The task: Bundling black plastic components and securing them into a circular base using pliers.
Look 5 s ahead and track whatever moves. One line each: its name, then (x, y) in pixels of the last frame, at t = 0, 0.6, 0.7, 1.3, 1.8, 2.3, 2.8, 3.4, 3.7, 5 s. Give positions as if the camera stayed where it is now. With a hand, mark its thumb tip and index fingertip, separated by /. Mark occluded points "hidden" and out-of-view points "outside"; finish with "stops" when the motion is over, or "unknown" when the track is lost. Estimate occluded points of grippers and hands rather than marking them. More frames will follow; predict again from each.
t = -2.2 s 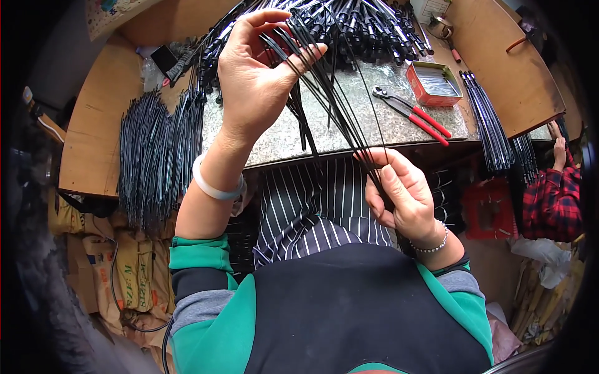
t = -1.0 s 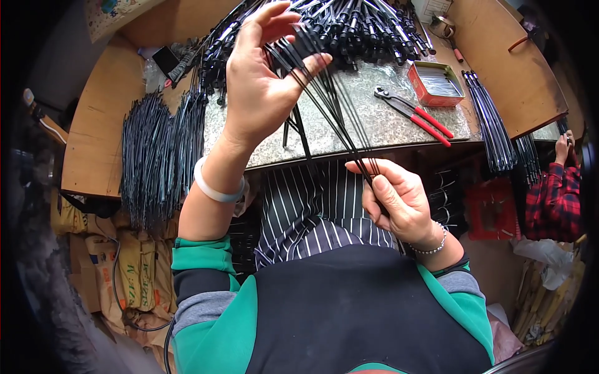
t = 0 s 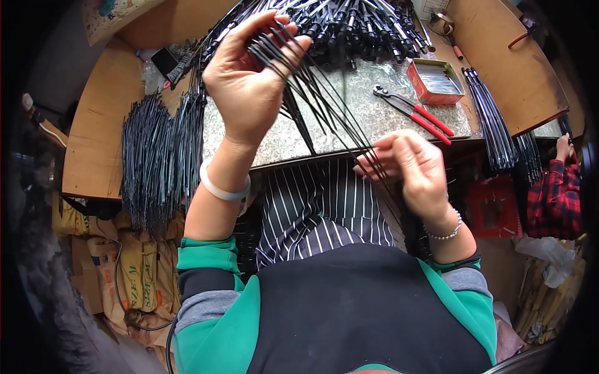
bundle of black umbrella ribs: (318, 98) (329, 101) (328, 102) (330, 95) (330, 95) (321, 107) (363, 70) (357, 126) (357, 129) (351, 126)
left hand: (301, 43)/(277, 13) (300, 58)/(279, 20) (302, 56)/(279, 20) (308, 61)/(270, 27) (307, 67)/(264, 48) (335, 68)/outside (257, 88)/(236, 71) (359, 101)/(362, 101) (362, 123)/(375, 109) (353, 132)/(381, 127)
right hand: (401, 138)/(380, 145) (376, 161)/(361, 162) (375, 161)/(361, 162) (381, 160)/(366, 159) (375, 165)/(363, 159) (372, 184)/(354, 165) (429, 122)/(388, 111) (375, 174)/(377, 170) (361, 127)/(360, 112) (434, 71)/(435, 69)

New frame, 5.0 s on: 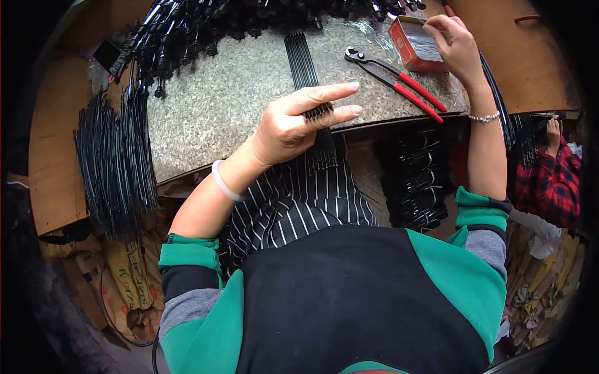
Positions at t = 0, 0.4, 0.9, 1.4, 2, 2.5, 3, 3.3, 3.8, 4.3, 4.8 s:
bundle of black umbrella ribs: (314, 108) (313, 110) (313, 110) (311, 110) (312, 109) (313, 109) (313, 110) (314, 111) (316, 113) (312, 105) (320, 130)
thin silver wire: (419, 25) (350, 106) (343, 111) (343, 112) (343, 114) (346, 113) (341, 115) (327, 120) (325, 123) (311, 142) (348, 184)
thin silver wire: hidden hidden hidden (425, 42) (345, 106) (348, 107) (341, 108) (337, 109) (335, 112) (304, 138) (324, 124)
right hand: (424, 31)/(424, 29) (375, 111)/(372, 101) (371, 108)/(367, 102) (436, 43)/(437, 40) (370, 121)/(363, 109) (375, 120)/(367, 106) (357, 120)/(353, 108) (351, 122)/(349, 107) (345, 128)/(342, 115) (335, 141)/(330, 129) (390, 110)/(388, 103)

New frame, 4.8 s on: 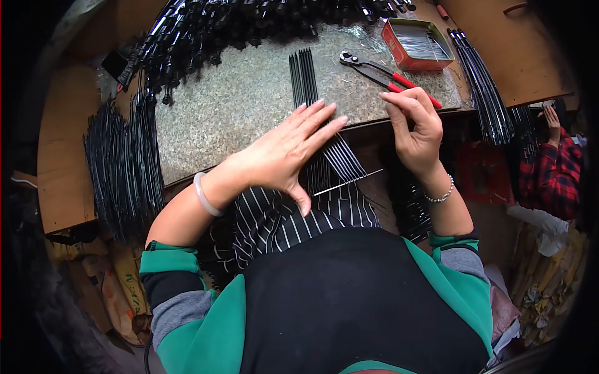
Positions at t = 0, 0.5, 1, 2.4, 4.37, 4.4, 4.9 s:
bundle of black umbrella ribs: (320, 131) (296, 188) (284, 189) (274, 192) (328, 120) (329, 118) (334, 114)
umbrella shaft with round black hub: hidden hidden hidden hidden (143, 41) (144, 40) (48, 123)
thin silver wire: (348, 182) (281, 282) (251, 278) (232, 269) hidden hidden hidden
thin silver wire: (323, 124) (336, 117) (326, 119) (320, 121) (333, 69) stops
left hand: (306, 210)/(341, 121) (311, 240)/(321, 204) (290, 240)/(301, 201) (276, 239)/(286, 205) (136, 85)/(133, 87) (133, 83)/(130, 85) unknown
right hand: (386, 108)/(382, 101) (355, 124)/(350, 117) (352, 131)/(342, 121) (343, 135)/(329, 123) (312, 157)/(297, 149) (314, 154)/(298, 145) (321, 147)/(304, 139)

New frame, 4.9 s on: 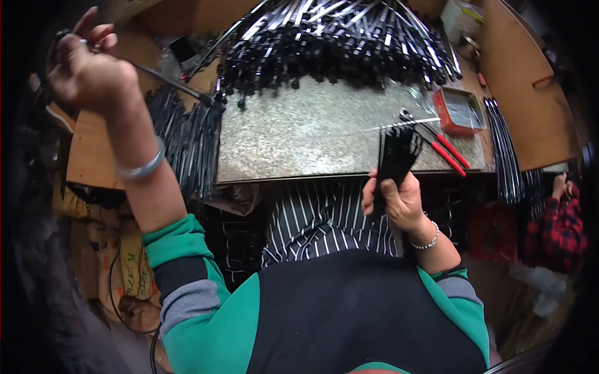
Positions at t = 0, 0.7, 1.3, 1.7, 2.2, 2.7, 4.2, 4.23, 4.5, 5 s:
bundle of black umbrella ribs: (397, 159) (413, 166) (387, 149) (385, 149) (383, 156) (379, 152) (380, 154) (380, 154) (378, 156) (375, 157)
umbrella shaft with round black hub: (140, 67) (355, 164) (354, 169) (360, 169) (365, 168) (368, 171) (370, 163) (371, 164) (368, 164) (365, 165)
thin silver wire: (402, 124) (422, 131) (388, 109) (387, 109) (388, 119) (391, 114) (391, 118) (393, 119) (395, 120) (391, 123)
left hand: (80, 32)/(89, 21) (345, 114)/(348, 76) (358, 125)/(349, 79) (358, 130)/(350, 87) (352, 122)/(364, 96) (354, 117)/(376, 101) (363, 119)/(364, 96) (362, 120)/(364, 97) (358, 122)/(368, 101) (361, 122)/(368, 102)
right hand: (384, 182)/(369, 173) (392, 186)/(377, 175) (377, 176)/(358, 168) (376, 177)/(357, 170) (377, 169)/(361, 162) (373, 163)/(364, 155) (368, 164)/(370, 142) (370, 164)/(371, 141) (377, 159)/(370, 148) (365, 165)/(368, 156)

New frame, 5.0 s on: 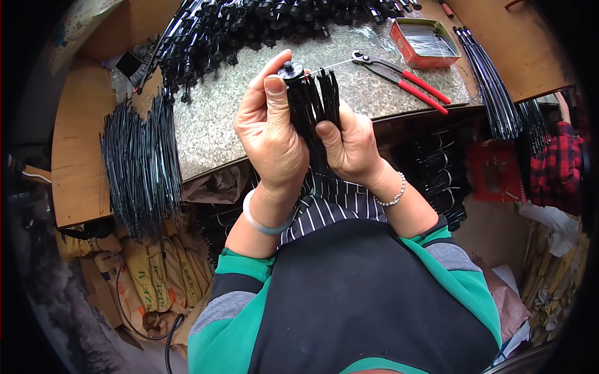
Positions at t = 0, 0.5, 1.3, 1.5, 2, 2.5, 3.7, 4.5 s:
bundle of black umbrella ribs: (314, 114) (315, 120) (309, 114) (313, 119) (314, 115) (317, 122) (297, 120) (264, 139)
umbrella shaft with round black hub: (303, 126) (306, 132) (301, 124) (305, 128) (309, 122) (312, 128) (300, 124) (274, 149)
thin silver wire: (323, 68) (322, 72) (316, 74) (321, 74) (319, 65) (328, 76) (300, 76) (278, 118)
left hand: (273, 79)/(283, 53) (266, 83)/(293, 59) (277, 87)/(280, 58) (283, 89)/(294, 63) (275, 102)/(281, 55) (289, 98)/(289, 62) (241, 97)/(294, 39) (292, 103)/(293, 82)
right hand: (309, 126)/(313, 114) (318, 121)/(309, 96) (315, 126)/(323, 101) (320, 120)/(322, 97) (323, 119)/(328, 92) (327, 127)/(327, 107) (318, 142)/(309, 134) (399, 88)/(411, 82)

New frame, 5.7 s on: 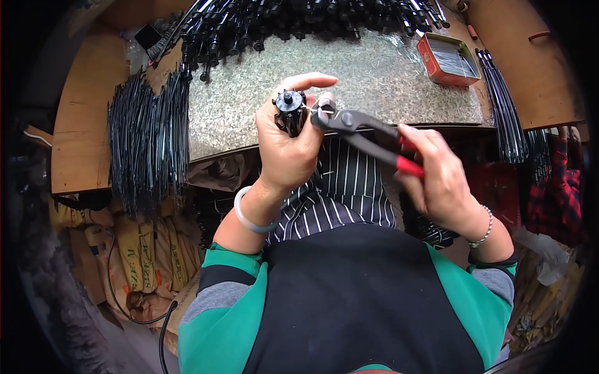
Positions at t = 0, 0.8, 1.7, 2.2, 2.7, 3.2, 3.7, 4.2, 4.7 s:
bundle of black umbrella ribs: (292, 122) (293, 126) (313, 128) (299, 116) (269, 120) (398, 72) (356, 47) (368, 54) (382, 57)
umbrella shaft with round black hub: (295, 128) (294, 132) (314, 132) (307, 131) (285, 133) (457, 53) outside outside outside
red-handled pliers: (384, 142) (372, 163) (400, 145) (391, 137) (398, 94) (451, 88) stops
thin silver wire: hidden hidden hidden hidden hidden hidden outside (385, 5) (417, 11)
left hand: (324, 102)/(331, 89) (328, 110)/(330, 99) (335, 111)/(345, 93) (340, 97)/(348, 82) (275, 67)/(286, 33) (359, 116)/(379, 129) (362, 26)/outside (385, 32)/outside (406, 25)/outside
right hand: (402, 186)/(402, 141) (398, 181)/(372, 165) (423, 160)/(427, 168) (422, 160)/(432, 167) (416, 117)/(417, 98) (416, 48)/(387, 27) (349, 80)/(350, 28) (374, 86)/(408, 40) (381, 60)/(401, 35)

